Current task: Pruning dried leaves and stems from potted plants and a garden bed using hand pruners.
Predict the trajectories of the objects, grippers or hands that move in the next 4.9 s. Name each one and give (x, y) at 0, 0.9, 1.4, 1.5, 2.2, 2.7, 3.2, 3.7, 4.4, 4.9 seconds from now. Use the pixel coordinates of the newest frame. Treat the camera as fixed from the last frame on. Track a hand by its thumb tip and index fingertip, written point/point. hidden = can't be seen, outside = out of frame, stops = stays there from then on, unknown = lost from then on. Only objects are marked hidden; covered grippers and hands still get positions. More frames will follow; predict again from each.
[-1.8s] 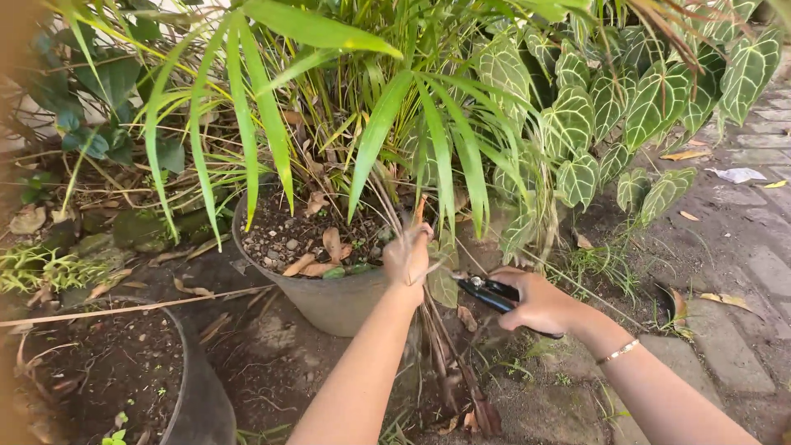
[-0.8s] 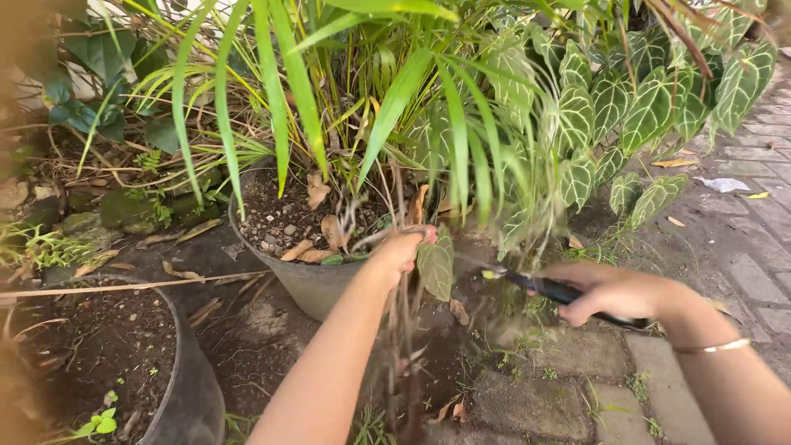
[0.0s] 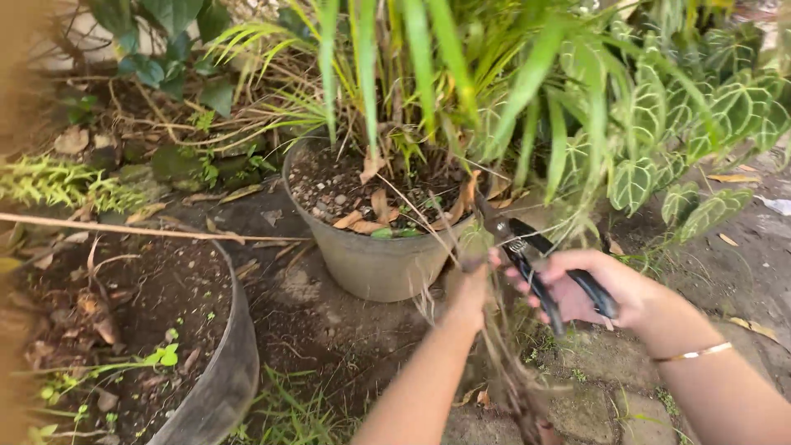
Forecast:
black hand pruners: (531, 257) (573, 267) (516, 230) (507, 228) (476, 222) (474, 223) (472, 221) (485, 228) (488, 220) (485, 233)
bundle of dried stems and leaves: (482, 290) (507, 311) (513, 311) (514, 308) (520, 309) (526, 309) (517, 312) (511, 313) (527, 313) (509, 322)
left hand: (492, 260)/(493, 265) (526, 285)/(533, 286) (529, 282)/(533, 281) (533, 282)/(536, 282) (539, 289)/(539, 286) (547, 287)/(552, 285) (542, 288)/(549, 287) (542, 290)/(542, 290) (555, 284)/(559, 289) (534, 298)/(537, 305)
right hand: (539, 270)/(506, 275) (575, 306)/(588, 278) (493, 228)/(505, 237) (487, 216)/(493, 227) (468, 211)/(468, 217) (463, 207)/(464, 214) (459, 201)/(461, 209) (471, 215)/(473, 222) (475, 205)/(477, 215) (472, 222)/(474, 227)

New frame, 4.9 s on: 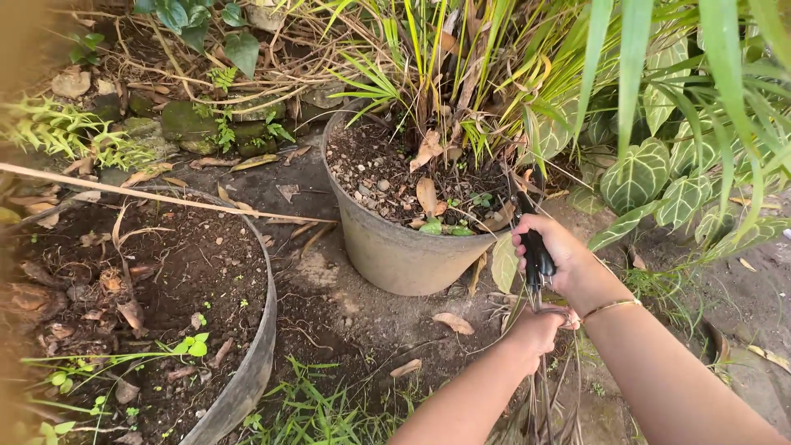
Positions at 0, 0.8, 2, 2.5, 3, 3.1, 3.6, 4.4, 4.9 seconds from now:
black hand pruners: (531, 239) (592, 232) (547, 210) (537, 246) (571, 275) (591, 291) (656, 356) (559, 334) (509, 291)
bundle of dried stems and leaves: (540, 334) (434, 325) (418, 318) (412, 322) (402, 336) (407, 339) (418, 298) (491, 295) (422, 267)
left hand: (571, 312)/(574, 319) (457, 305)/(463, 312) (443, 301)/(447, 298) (434, 316)/(435, 323) (431, 343)/(434, 343) (440, 342)/(443, 347) (448, 276)/(460, 285) (530, 272)/(519, 295) (449, 270)/(449, 273)
right hand: (518, 224)/(520, 231) (574, 235)/(570, 240) (534, 214)/(541, 219) (521, 245)/(526, 247) (563, 275)/(544, 272) (589, 301)/(564, 295) (656, 382)/(630, 351) (559, 365)/(546, 321) (519, 315)/(509, 287)

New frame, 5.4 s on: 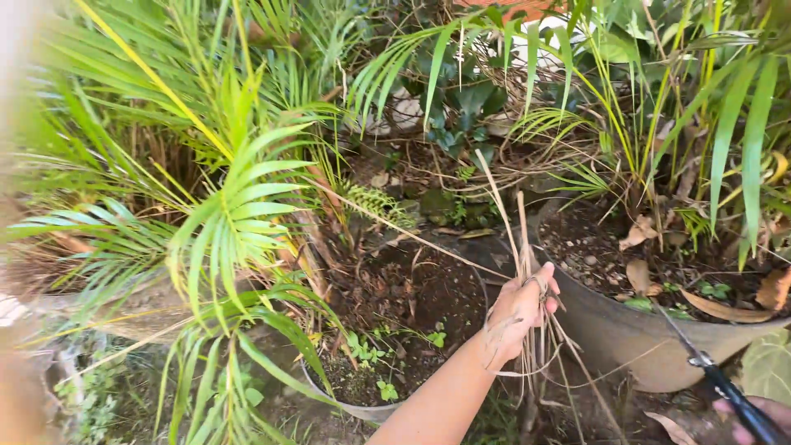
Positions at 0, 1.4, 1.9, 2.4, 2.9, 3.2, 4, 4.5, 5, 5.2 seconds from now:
black hand pruners: (723, 387) (466, 354) (446, 372) (421, 394) (382, 384) (360, 392) (345, 374) (330, 355) stops
bundle of dried stems and leaves: (531, 297) (369, 334) (284, 400) (235, 374) (294, 300) (300, 296) (280, 311) (267, 335) (265, 350) (265, 360)
left hand: (550, 269)/(555, 293) (382, 326)/(381, 323) (293, 404)/(284, 409) (235, 348)/(253, 345) (310, 273)/(315, 273) (318, 270)/(317, 274) (295, 291)/(289, 290) (280, 310)/(275, 316) (277, 330)/(279, 335) (278, 341)/(280, 345)
right hand: (736, 407)/(699, 395) (484, 381)/(467, 376) unknown

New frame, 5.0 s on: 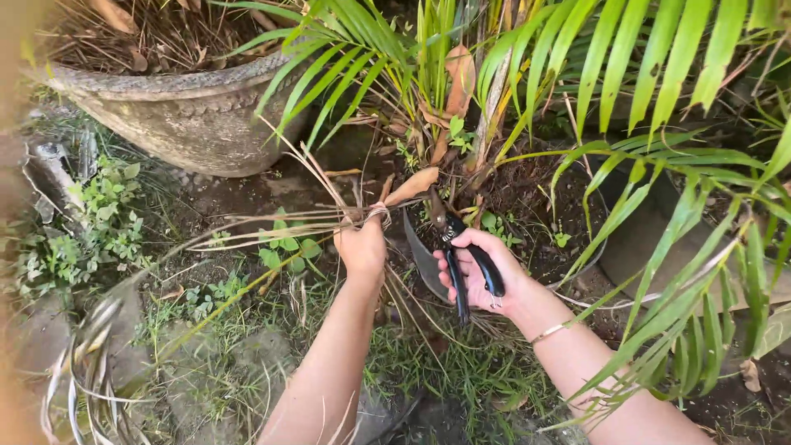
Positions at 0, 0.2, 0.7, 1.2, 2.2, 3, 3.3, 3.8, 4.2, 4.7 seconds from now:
black hand pruners: (456, 245) (457, 244) (453, 272) (442, 269) (452, 249) (456, 245) (450, 265) (388, 291) (473, 255) (536, 269)
bundle of dried stems and leaves: (360, 222) (359, 233) (368, 254) (357, 250) (368, 274) (362, 267) (364, 278) (217, 306) (213, 291) (344, 260)
left hand: (380, 206)/(373, 210) (379, 217)/(373, 221) (385, 239)/(379, 237) (371, 233)/(372, 230) (387, 254)/(384, 258) (381, 249)/(374, 247) (376, 262)/(375, 259) (238, 267)/(224, 267) (228, 263)/(227, 266) (360, 247)/(358, 251)
right hand: (458, 240)/(440, 255) (457, 236)/(441, 251) (435, 253)/(439, 264) (429, 251)/(432, 260) (450, 231)/(438, 254) (464, 222)/(438, 250) (445, 245)/(434, 265) (388, 265)/(376, 304) (478, 243)/(448, 270) (542, 273)/(516, 275)

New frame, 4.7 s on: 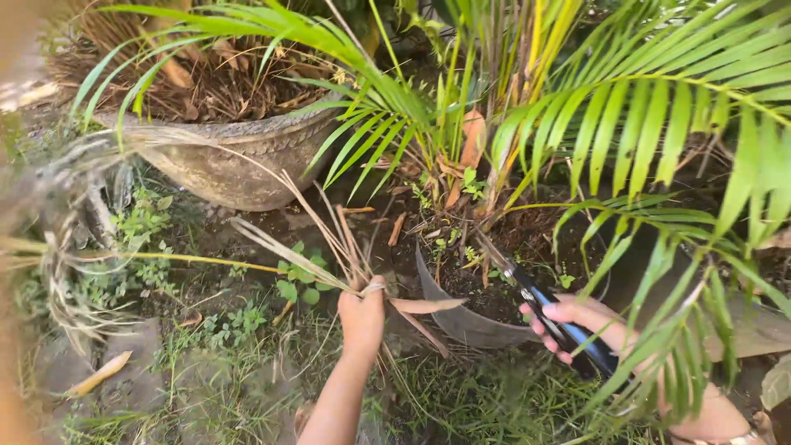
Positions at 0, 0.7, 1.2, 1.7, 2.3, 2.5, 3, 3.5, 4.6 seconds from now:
black hand pruners: (544, 307) (677, 373) (624, 364) (517, 302) (616, 334) (637, 289) (576, 190) (535, 203) (610, 240)
bundle of dried stems and leaves: (362, 292) (404, 262) (440, 217) (441, 213) (423, 295) (388, 300) (323, 277) (368, 283) (444, 251)
dried branching palm stalk with brown sheath: (507, 142) (507, 142) (507, 142) (507, 142) (507, 142) (507, 142) (507, 142) (507, 142) (571, 61)
left hand: (378, 280)/(375, 284) (423, 247)/(423, 268) (472, 204)/(470, 198) (472, 198)/(468, 200) (442, 287)/(450, 274) (410, 299)/(421, 291) (372, 272)/(381, 284) (405, 277)/(409, 280) (483, 256)/(490, 255)
right hand: (550, 310)/(525, 312) (667, 322)/(634, 331) (610, 299)/(574, 318) (532, 308)/(509, 312) (610, 298)/(590, 307) (635, 262)/(609, 274) (591, 170)/(562, 165) (533, 198)/(530, 187) (610, 248)/(598, 222)

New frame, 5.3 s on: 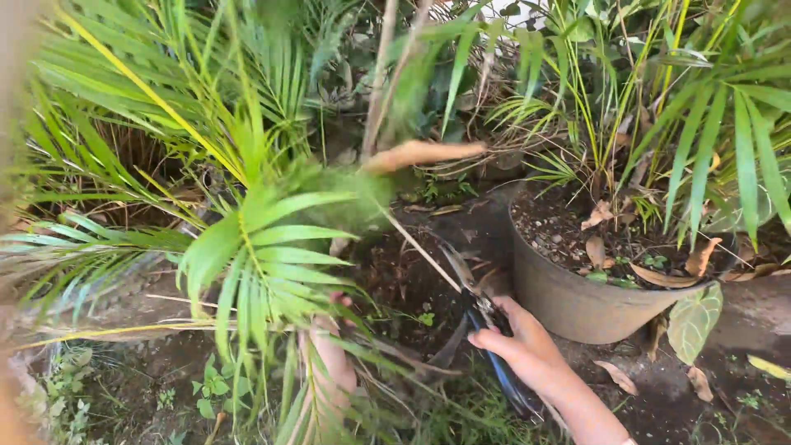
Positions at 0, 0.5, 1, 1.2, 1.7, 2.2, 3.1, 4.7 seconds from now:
black hand pruners: (486, 328) (510, 343) (393, 334) (366, 304) (359, 316) (379, 313) (444, 358) outside
bundle of dried stems and leaves: (309, 328) (298, 341) (288, 353) (275, 353) (273, 368) (280, 368) (293, 364) (239, 405)
dried branching palm stalk with brown sheath: (365, 179) (383, 196) (385, 208) (391, 205) (372, 174) (403, 178) (452, 222) hidden
left hand: (327, 310)/(329, 293) (321, 314)/(329, 303) (302, 329)/(317, 322) (312, 329)/(323, 324) (306, 340)/(315, 332) (305, 343)/(317, 339) (319, 340)/(327, 333) (262, 415)/(252, 407)
right hand: (474, 338)/(484, 305) (493, 351)/(506, 322) (380, 357)/(412, 313) (349, 327)/(384, 297) (338, 310)/(366, 306) (361, 304)/(373, 306) (435, 357)/(432, 355) outside

